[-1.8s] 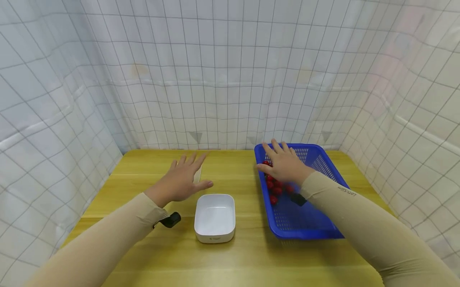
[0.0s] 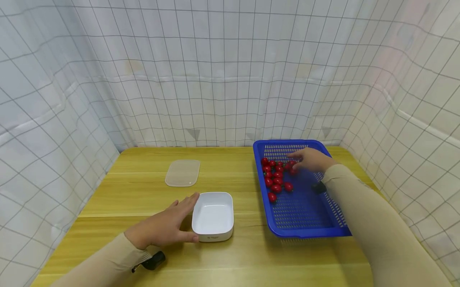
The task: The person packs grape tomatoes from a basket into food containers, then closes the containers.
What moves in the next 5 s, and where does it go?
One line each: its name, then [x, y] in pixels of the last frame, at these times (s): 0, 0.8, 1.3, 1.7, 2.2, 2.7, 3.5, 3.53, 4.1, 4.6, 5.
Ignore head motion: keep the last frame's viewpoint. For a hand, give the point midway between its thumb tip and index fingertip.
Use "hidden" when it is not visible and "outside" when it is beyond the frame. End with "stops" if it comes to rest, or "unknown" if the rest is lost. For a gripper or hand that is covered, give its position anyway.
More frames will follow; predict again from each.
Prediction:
red grape tomato: [293, 171] [293, 171] [293, 174] [292, 175] [291, 175] [291, 176] [291, 176] [291, 176] [292, 174] [291, 169] [285, 161]
right hand: [282, 162] [288, 172] [286, 174] [284, 175] [283, 176] [283, 175] [284, 175] [284, 176] [285, 174] [283, 169] [276, 161]

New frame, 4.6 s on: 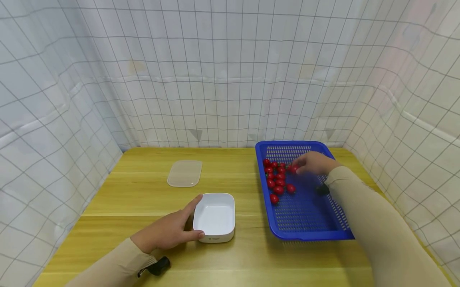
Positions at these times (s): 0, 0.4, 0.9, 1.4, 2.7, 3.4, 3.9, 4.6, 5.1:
red grape tomato: [294, 170] [288, 162] [268, 160] [240, 170] [215, 195] [212, 201] [210, 204] [222, 208] [222, 208]
right hand: [286, 170] [279, 162] [259, 160] [233, 172] [209, 197] [205, 202] [204, 204] [209, 188] [258, 152]

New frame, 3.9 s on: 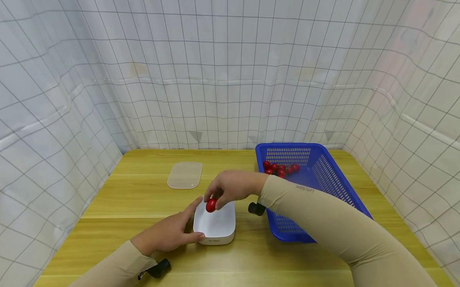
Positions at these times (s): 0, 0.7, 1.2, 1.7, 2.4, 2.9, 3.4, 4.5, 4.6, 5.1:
red grape tomato: [211, 206] [221, 210] stops
right hand: [204, 205] [210, 190] [258, 153] [285, 161] [289, 169] stops

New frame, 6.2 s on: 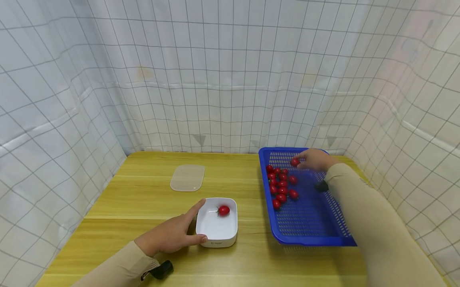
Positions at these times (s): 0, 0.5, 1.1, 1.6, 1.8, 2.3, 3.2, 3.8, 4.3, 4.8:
red grape tomato: [295, 162] [289, 155] [276, 154] [257, 162] [251, 165] [241, 173] [226, 190] [222, 196] [221, 200] [220, 202]
right hand: [288, 163] [281, 157] [267, 155] [249, 163] [243, 167] [233, 176] [219, 192] [214, 199] [213, 202] [213, 204]

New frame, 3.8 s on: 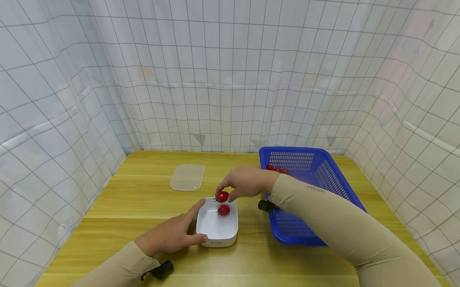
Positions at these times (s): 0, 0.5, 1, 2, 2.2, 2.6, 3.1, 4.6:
red grape tomato: [222, 196] [221, 199] [220, 202] [216, 211] [227, 223] stops
right hand: [214, 199] [213, 202] [212, 203] [209, 208] [209, 208] [235, 174] [278, 169] [286, 193]

